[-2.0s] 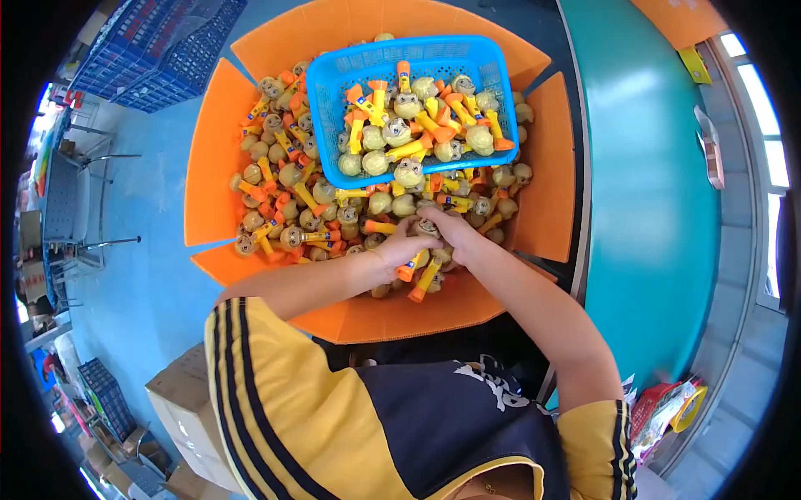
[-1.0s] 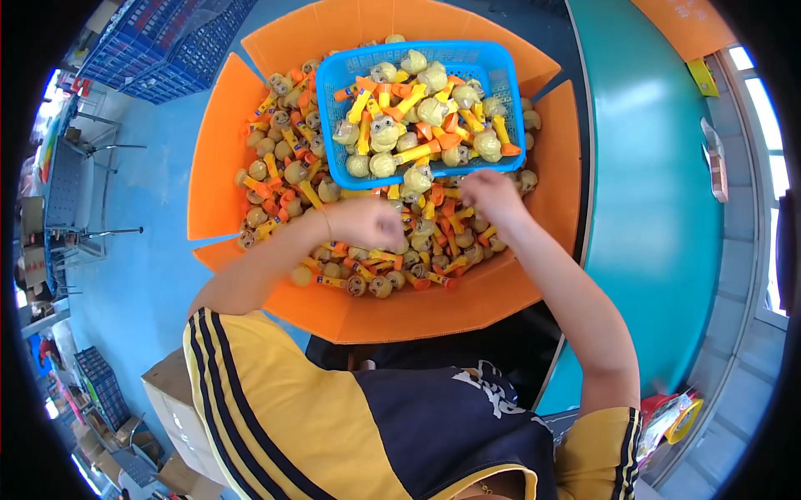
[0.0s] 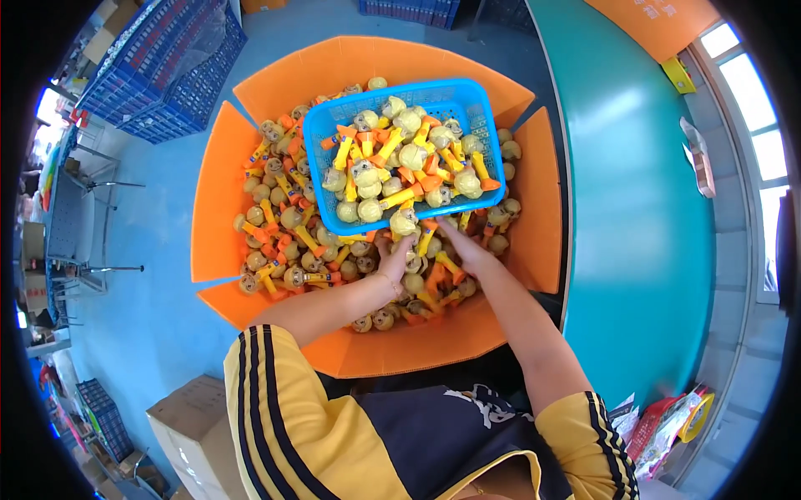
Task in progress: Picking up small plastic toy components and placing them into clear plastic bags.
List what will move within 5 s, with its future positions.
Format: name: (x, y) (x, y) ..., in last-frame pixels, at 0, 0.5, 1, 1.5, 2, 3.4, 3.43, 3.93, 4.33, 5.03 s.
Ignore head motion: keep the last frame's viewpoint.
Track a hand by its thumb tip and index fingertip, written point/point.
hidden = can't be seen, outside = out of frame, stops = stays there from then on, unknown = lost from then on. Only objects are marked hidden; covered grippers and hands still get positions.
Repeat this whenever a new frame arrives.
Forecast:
bunch of yellow figure toys: (428, 252) (414, 287) (448, 194) stops
yellow figure toy with hinged head: hidden hidden hidden hidden (401, 227) (401, 227) (401, 227) (442, 258) (442, 246) (446, 275)
left hand: (411, 235)/(390, 238) (404, 259)/(421, 273) (425, 153)/(448, 164) (396, 243)/(401, 240) (423, 314)/(435, 291) (389, 194)/(394, 179) (393, 197)/(395, 180) (439, 264)/(436, 240) (429, 265)/(431, 231) (446, 253)/(447, 254)
right hand: (434, 224)/(448, 226) (398, 246)/(391, 255) (469, 152)/(453, 168) (495, 161)/(498, 148) (472, 222)/(468, 213) (478, 240)/(471, 241) (477, 239)/(471, 239) (448, 278)/(440, 240) (480, 233)/(465, 206) (462, 242)/(442, 235)

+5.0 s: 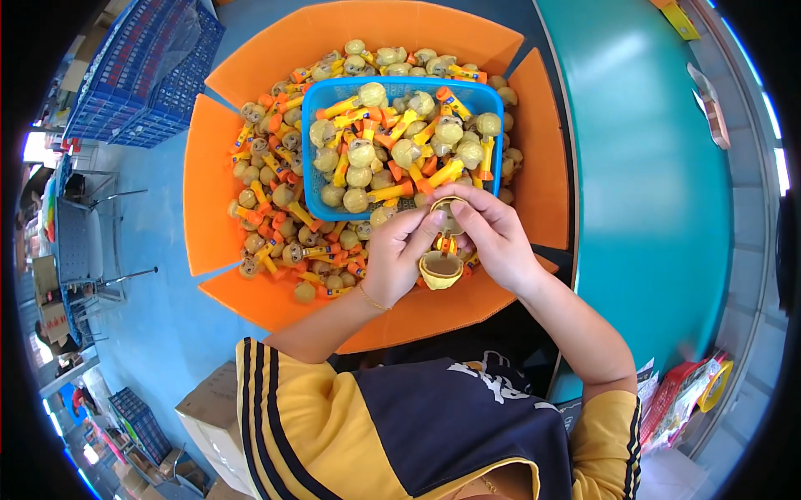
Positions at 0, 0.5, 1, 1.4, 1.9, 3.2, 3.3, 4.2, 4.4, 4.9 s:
blue plastic basket: (403, 147) (403, 147) (403, 147) (403, 147) (403, 147) (403, 147) (402, 146) (416, 155) (465, 169) outside
yellow figure toy with hinged head: (444, 241) (445, 234) (435, 201) hidden hidden hidden hidden hidden hidden hidden
yellow figure toy with hinged head: hidden hidden hidden hidden (405, 264) (368, 151) (365, 166) hidden hidden hidden
left hand: (441, 217)/(444, 217) (437, 204)/(452, 210) (439, 218)/(442, 196) (395, 217)/(400, 182) (396, 288)/(418, 260) (337, 138)/(320, 108) (300, 139)/(278, 123) (232, 142)/(247, 126) (289, 106)/(302, 59) (687, 414)/(690, 391)
right hand: (457, 205)/(435, 198) (457, 199)/(441, 190) (463, 182)/(449, 172) (475, 167)/(467, 165) (455, 190)/(452, 177) (484, 163)/(492, 162) (479, 165)/(489, 167) (553, 165)/(529, 164) (626, 225)/(606, 219) (604, 499)/(606, 492)

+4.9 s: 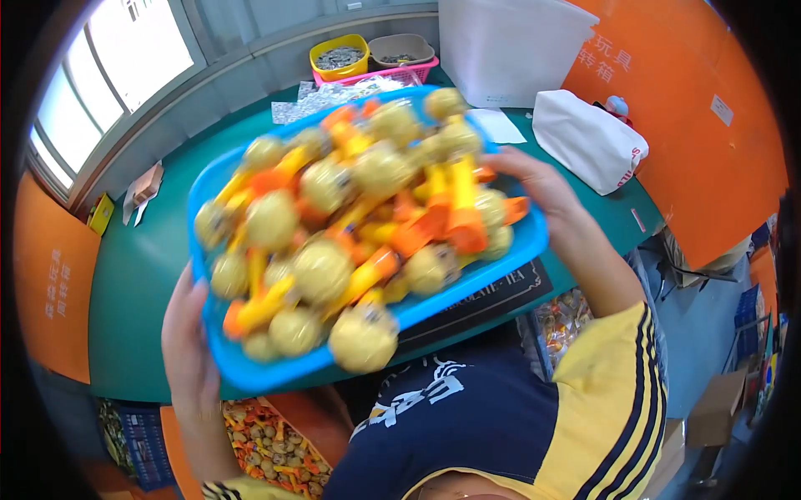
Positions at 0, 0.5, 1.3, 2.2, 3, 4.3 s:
blue plastic basket: (363, 231) (540, 119) (524, 119) (499, 104) (501, 98) (489, 103)
left hand: (204, 278)/(221, 247) (467, 82)/(447, 91) unknown
right hand: (489, 160)/(481, 159) (608, 151)/(607, 146) (593, 151)/(596, 153) (563, 126)/(567, 136) (584, 108)/(588, 110) (416, 264)/(392, 227)

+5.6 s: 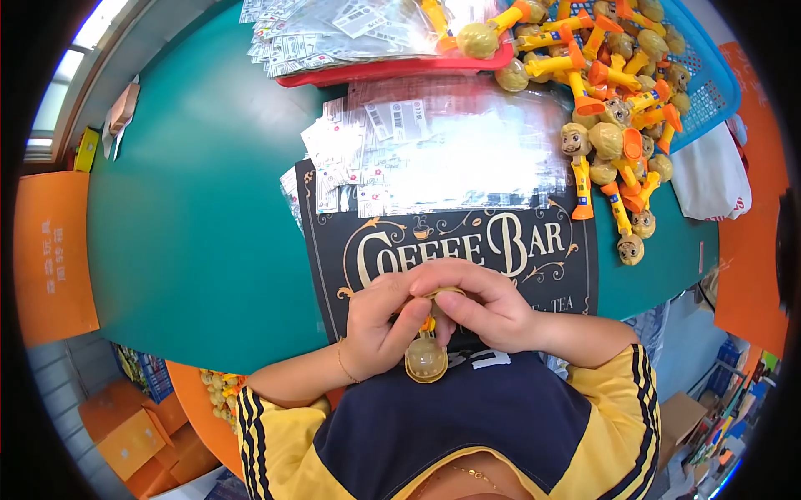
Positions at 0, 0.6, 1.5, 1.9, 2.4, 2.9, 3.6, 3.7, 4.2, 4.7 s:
yellow figure toy with hinged head: (429, 335) (426, 345) (447, 346) (449, 340) (423, 293) (432, 319) (425, 322) (423, 318) (421, 311) (422, 327)
left hand: (426, 306)/(436, 278) (432, 298)/(434, 280) (446, 329)/(467, 314) (449, 321)/(469, 304) (430, 342)/(448, 267) (437, 339)/(448, 291) (463, 322)/(458, 302) (456, 314)/(447, 291) (458, 337)/(450, 286) (404, 323)/(456, 309)
right hand: (447, 296)/(413, 287) (449, 285)/(423, 283) (450, 306)/(420, 300) (449, 294)/(423, 289) (445, 342)/(426, 249) (442, 356)/(429, 292) (427, 357)/(427, 298) (426, 357)/(427, 285) (448, 320)/(428, 268) (444, 326)/(408, 288)

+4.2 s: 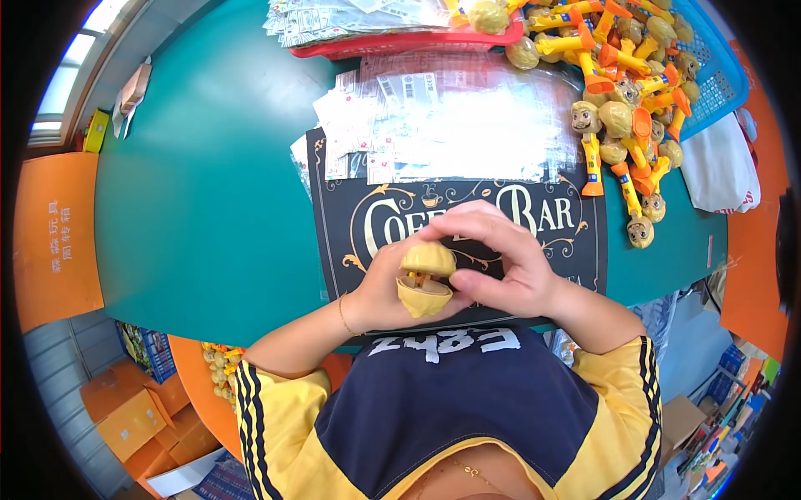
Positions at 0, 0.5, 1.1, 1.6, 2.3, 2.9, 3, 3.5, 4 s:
yellow figure toy with hinged head: (427, 279) (427, 294) (435, 300) (429, 298) (422, 284) (435, 283) (434, 289) (464, 260) (583, 138)
left hand: (464, 309)/(457, 256) (408, 287)/(463, 280) (440, 288)/(451, 292) (425, 244)/(450, 266) (377, 224)/(447, 263) (393, 293)/(463, 258) (395, 304)/(466, 263) (433, 284)/(449, 219) (460, 96)/(454, 73)
right hand: (455, 287)/(435, 231) (450, 294)/(414, 252) (454, 252)/(414, 239) (448, 247)/(414, 237) (446, 268)/(415, 219) (424, 323)/(417, 249) (424, 325)/(418, 256) (456, 274)/(466, 217) (598, 131)/(568, 118)

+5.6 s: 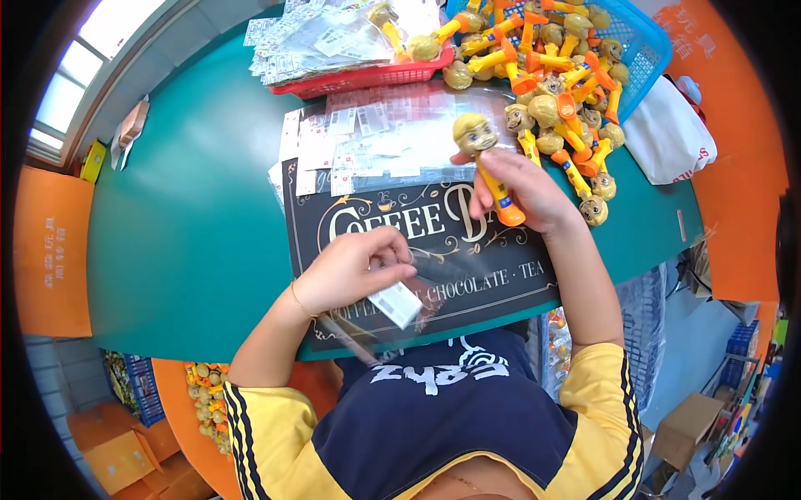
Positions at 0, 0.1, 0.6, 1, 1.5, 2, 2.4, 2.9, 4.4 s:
yellow figure toy with hinged head: (486, 165) (475, 170) (461, 193) (447, 204) (453, 203) (452, 238) (453, 248) (434, 269) (450, 251)
clear plastic bag with barcode label: (394, 304) (396, 300) (405, 295) (404, 294) (409, 297) (411, 297) (408, 297) (402, 306) (412, 291)
left hand: (410, 284)/(404, 272) (396, 263)/(397, 233) (420, 264)/(437, 237) (422, 249)/(434, 231) (421, 257)/(425, 252) (426, 269)/(429, 251) (428, 261)/(427, 214) (428, 249)/(413, 222) (426, 279)/(431, 262)
right hand: (485, 153)/(456, 163) (470, 167)/(452, 177) (463, 196)/(448, 195) (453, 206)/(442, 207) (466, 222)/(452, 204) (489, 236)/(459, 228) (483, 243)/(460, 241) (458, 261)/(443, 254) (480, 230)/(466, 225)

